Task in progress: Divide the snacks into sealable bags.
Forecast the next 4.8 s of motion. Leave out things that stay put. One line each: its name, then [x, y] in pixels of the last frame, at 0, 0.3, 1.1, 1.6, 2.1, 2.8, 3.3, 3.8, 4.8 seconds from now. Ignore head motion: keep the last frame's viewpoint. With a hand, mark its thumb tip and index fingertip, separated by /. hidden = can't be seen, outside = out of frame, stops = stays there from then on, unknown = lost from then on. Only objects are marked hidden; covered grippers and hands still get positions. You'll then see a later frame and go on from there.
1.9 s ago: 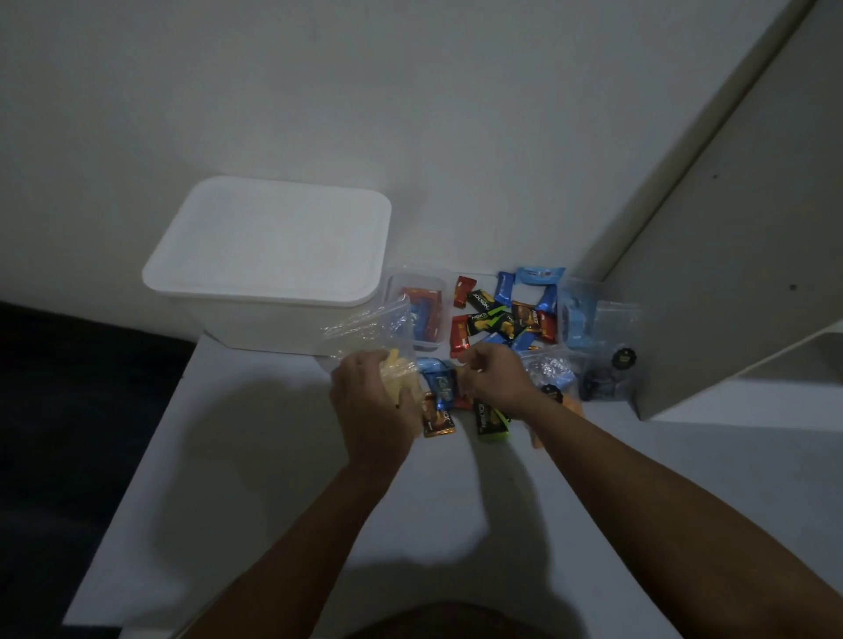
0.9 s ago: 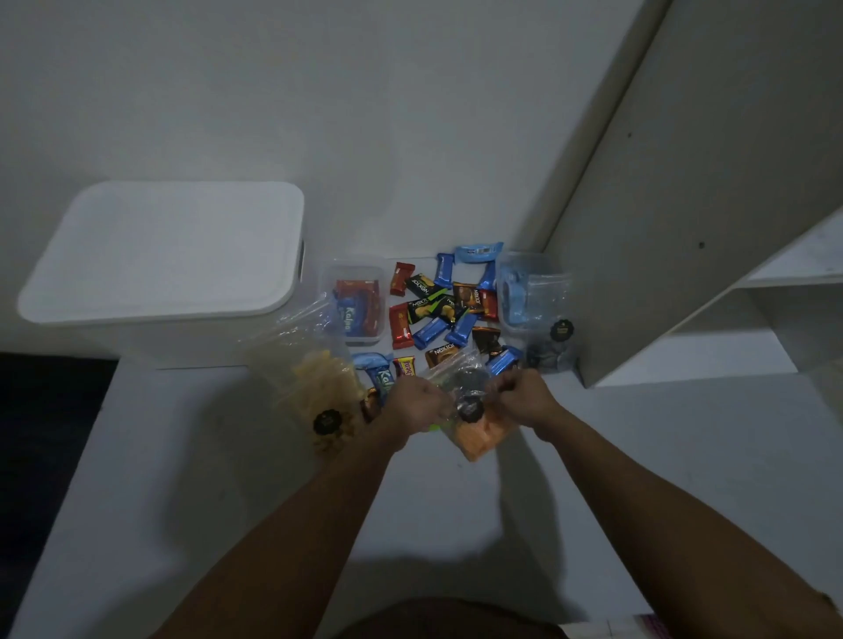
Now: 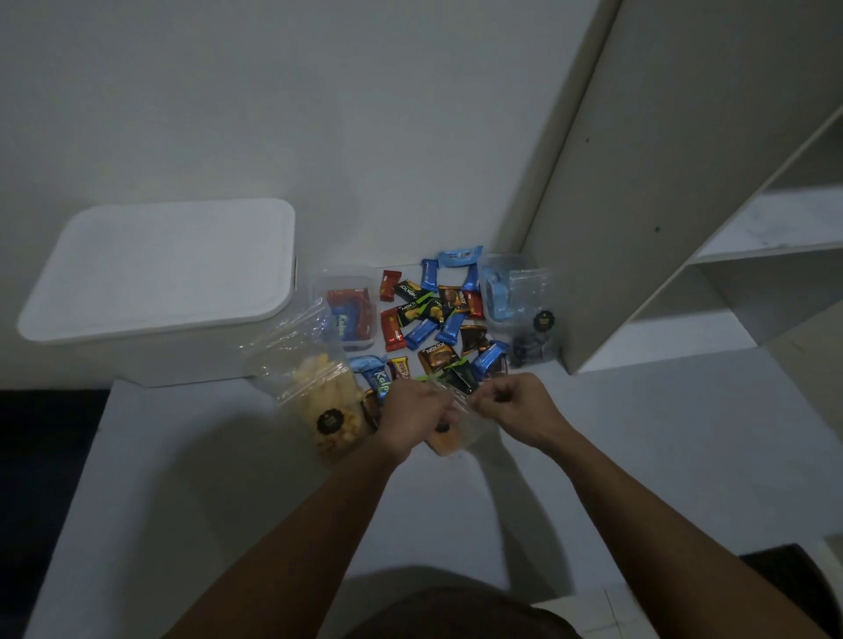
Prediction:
zip bag of orange snacks: [450, 424] [459, 414] [461, 415] [459, 406] [459, 405] [458, 404] [451, 400] stops
left hand: [446, 399]/[453, 407] [445, 407]/[448, 413] [445, 380]/[448, 376] [452, 370]/[451, 370] [462, 373]/[460, 372] [454, 372]/[454, 370] [450, 368]/[452, 368] [452, 367]/[456, 364] [449, 374]/[450, 371]
right hand: [473, 403]/[470, 408] [479, 383]/[477, 390] [474, 388]/[476, 386] [465, 379]/[469, 378] [465, 378]/[466, 379] [463, 375]/[462, 372] [469, 372]/[466, 373] [470, 375]/[467, 371] [466, 378]/[462, 377]

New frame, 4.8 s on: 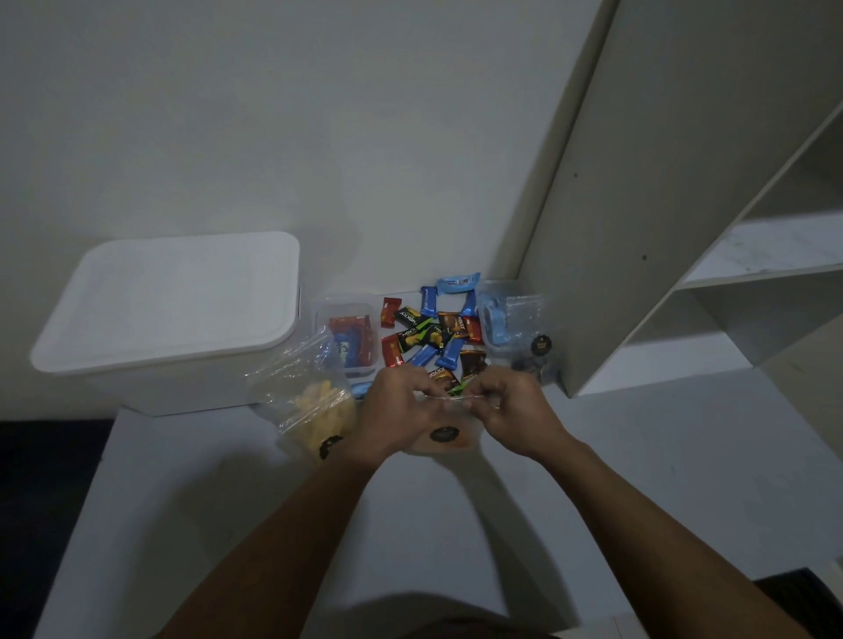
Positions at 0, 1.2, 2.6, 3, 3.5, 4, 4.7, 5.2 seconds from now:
zip bag of orange snacks: [447, 428] [438, 413] [342, 470] [355, 469] hidden hidden [398, 459] [398, 459]
zip bag of dark snacks: [532, 341] [532, 341] [532, 341] [532, 341] [535, 341] [539, 359] [538, 431] [541, 425]
left hand: [450, 400]/[450, 396] [431, 387]/[439, 390] [336, 442]/[327, 440] [381, 391]/[373, 370] [492, 354]/[486, 349] [521, 359]/[515, 366] [524, 403]/[527, 408] [526, 402]/[529, 415]
right hand: [466, 403]/[462, 402] [457, 399]/[455, 394] [380, 419]/[379, 420] [415, 380]/[413, 370] [539, 310]/[534, 280] [555, 337]/[539, 324] [538, 419]/[538, 414] [572, 398]/[566, 391]

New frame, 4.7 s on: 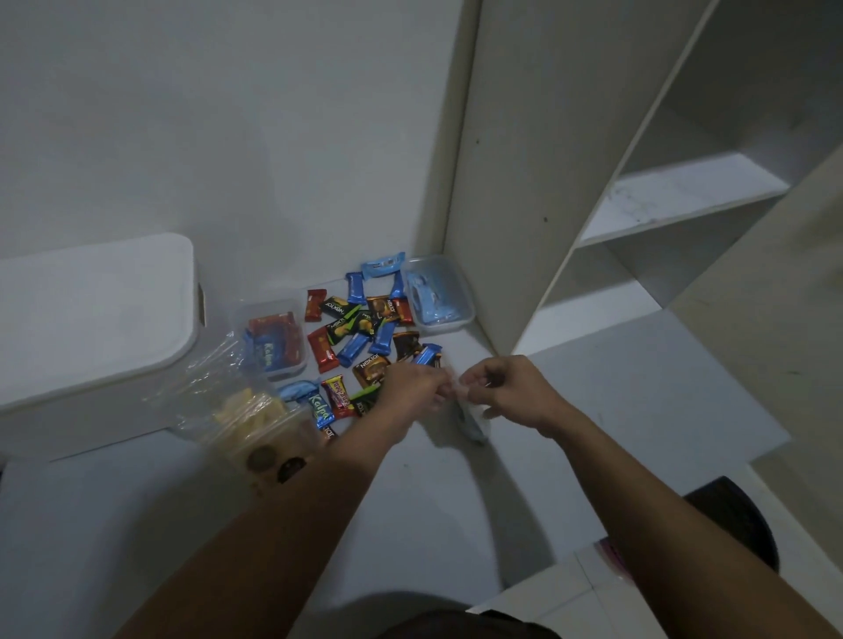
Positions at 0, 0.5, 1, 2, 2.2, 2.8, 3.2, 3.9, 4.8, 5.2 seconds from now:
zip bag of dark snacks: [465, 406] [467, 400] [473, 381] [465, 380] [463, 375] [455, 375] [446, 366] [418, 364] [418, 379] [420, 388]
left hand: [450, 380]/[452, 385] [451, 379]/[454, 392] [459, 355]/[459, 334] [465, 339]/[465, 330] [454, 338]/[453, 335] [444, 336]/[443, 332] [440, 329]/[439, 323] [397, 325]/[379, 312] [411, 350]/[418, 354] [384, 352]/[389, 353]
right hand: [465, 394]/[464, 389] [494, 368]/[488, 362] [497, 351]/[488, 346] [481, 339]/[489, 310] [479, 342]/[493, 312] [485, 340]/[494, 308] [481, 340]/[491, 298] [454, 338]/[458, 313] [444, 348]/[443, 359] [439, 354]/[433, 363]

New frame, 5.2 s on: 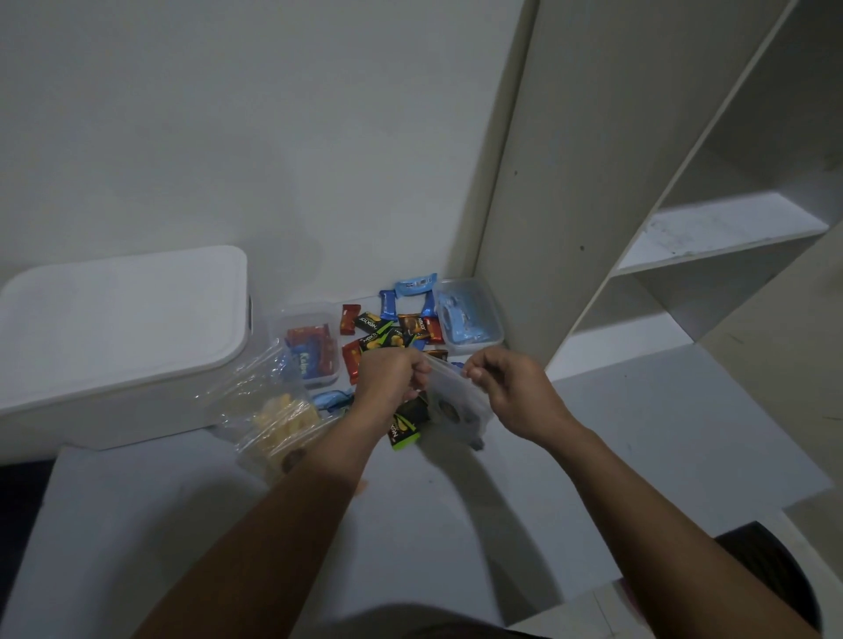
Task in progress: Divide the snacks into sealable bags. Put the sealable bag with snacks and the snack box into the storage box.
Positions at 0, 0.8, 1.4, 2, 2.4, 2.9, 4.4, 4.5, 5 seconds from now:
zip bag of dark snacks: [456, 402] [432, 407] [407, 419] [356, 475] [351, 476] [356, 470] stops
white storage box lid: [115, 325] [115, 325] [115, 325] [115, 325] [115, 325] [115, 325] [123, 322] [120, 321] [102, 312]
left hand: [420, 366]/[426, 367] [410, 361]/[413, 358] [372, 378]/[376, 391] [303, 472]/[299, 470] [333, 431]/[314, 412] [365, 380]/[351, 368] outside outside outside
right hand: [475, 370]/[468, 379] [453, 384]/[444, 379] [441, 391]/[438, 387] [362, 414]/[354, 415] [374, 408]/[362, 401] [403, 387]/[394, 383] [226, 319]/[238, 295] [222, 320]/[235, 293] [203, 310]/[231, 278]

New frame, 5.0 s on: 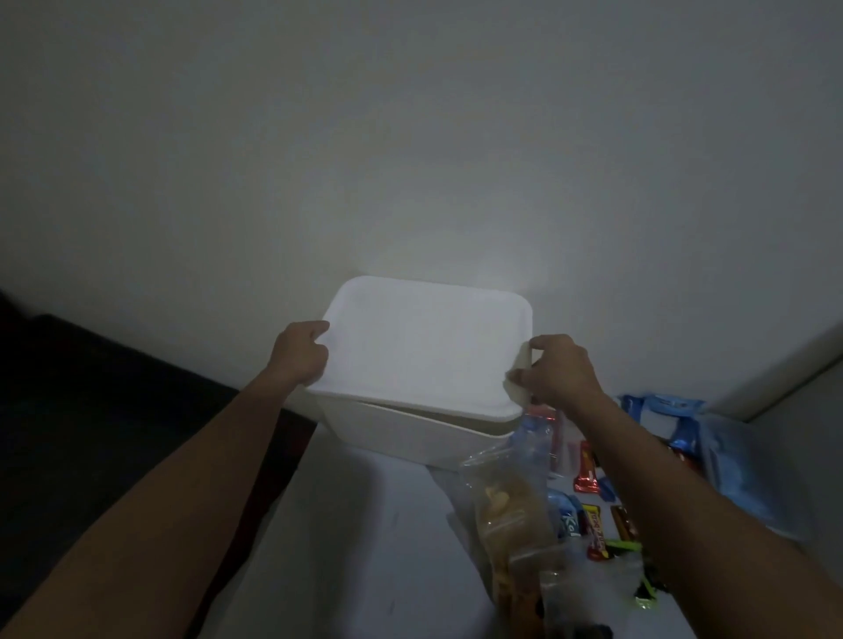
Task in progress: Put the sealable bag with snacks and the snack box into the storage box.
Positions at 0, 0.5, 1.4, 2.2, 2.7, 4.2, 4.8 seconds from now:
small zip bag of golden snacks with black sticker: [516, 548] [516, 548] [516, 548] [518, 552] [519, 554] [485, 377] [465, 379]
large zip bag of yellow snacks: [507, 494] [507, 494] [507, 494] [507, 494] [516, 487] [523, 308] [479, 334]
white storage box lid: [421, 345] [380, 371] [316, 577] [363, 586] stops
left hand: [319, 350]/[321, 324] [281, 349]/[266, 330] [228, 591]/[210, 543] [350, 544]/[331, 506] [497, 544]/[489, 537] [453, 330]/[461, 330] [442, 350]/[446, 349]
right hand: [503, 376]/[527, 350] [466, 425]/[489, 352] outside/[421, 560] [470, 592]/[468, 539] [564, 492]/[567, 487] [580, 268]/[570, 229] [500, 302]/[493, 306]

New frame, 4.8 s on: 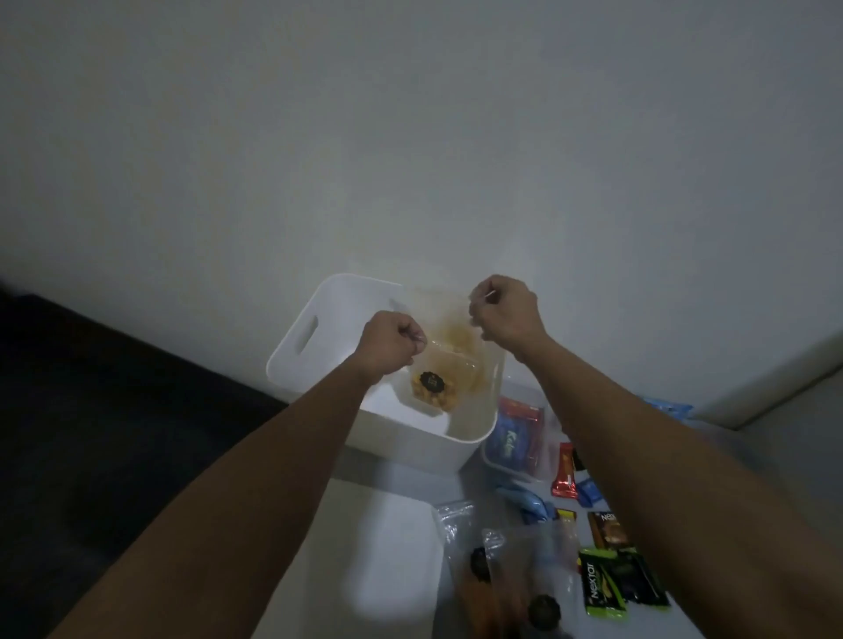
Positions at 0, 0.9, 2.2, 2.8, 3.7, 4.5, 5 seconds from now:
large zip bag of yellow snacks: [454, 332] [456, 374] [479, 389] stops
zip bag of orange snacks: [473, 569] [473, 569] [473, 569] [481, 563] [516, 536] [540, 375] [501, 299]
zip bag of dark snacks: [536, 593] [536, 593] [536, 593] [507, 627] [440, 622] [442, 401] [436, 366]
left hand: [417, 347]/[420, 346] [421, 322]/[414, 345] [531, 504]/[511, 497] [486, 615]/[475, 618] [432, 622]/[443, 623] [429, 344]/[430, 351] [431, 343]/[433, 351]
right hand: [477, 299]/[470, 303] [480, 351]/[483, 343] [551, 491]/[544, 486] [491, 522]/[473, 492] [533, 522]/[524, 526] [589, 336]/[582, 336] [537, 262]/[528, 261]

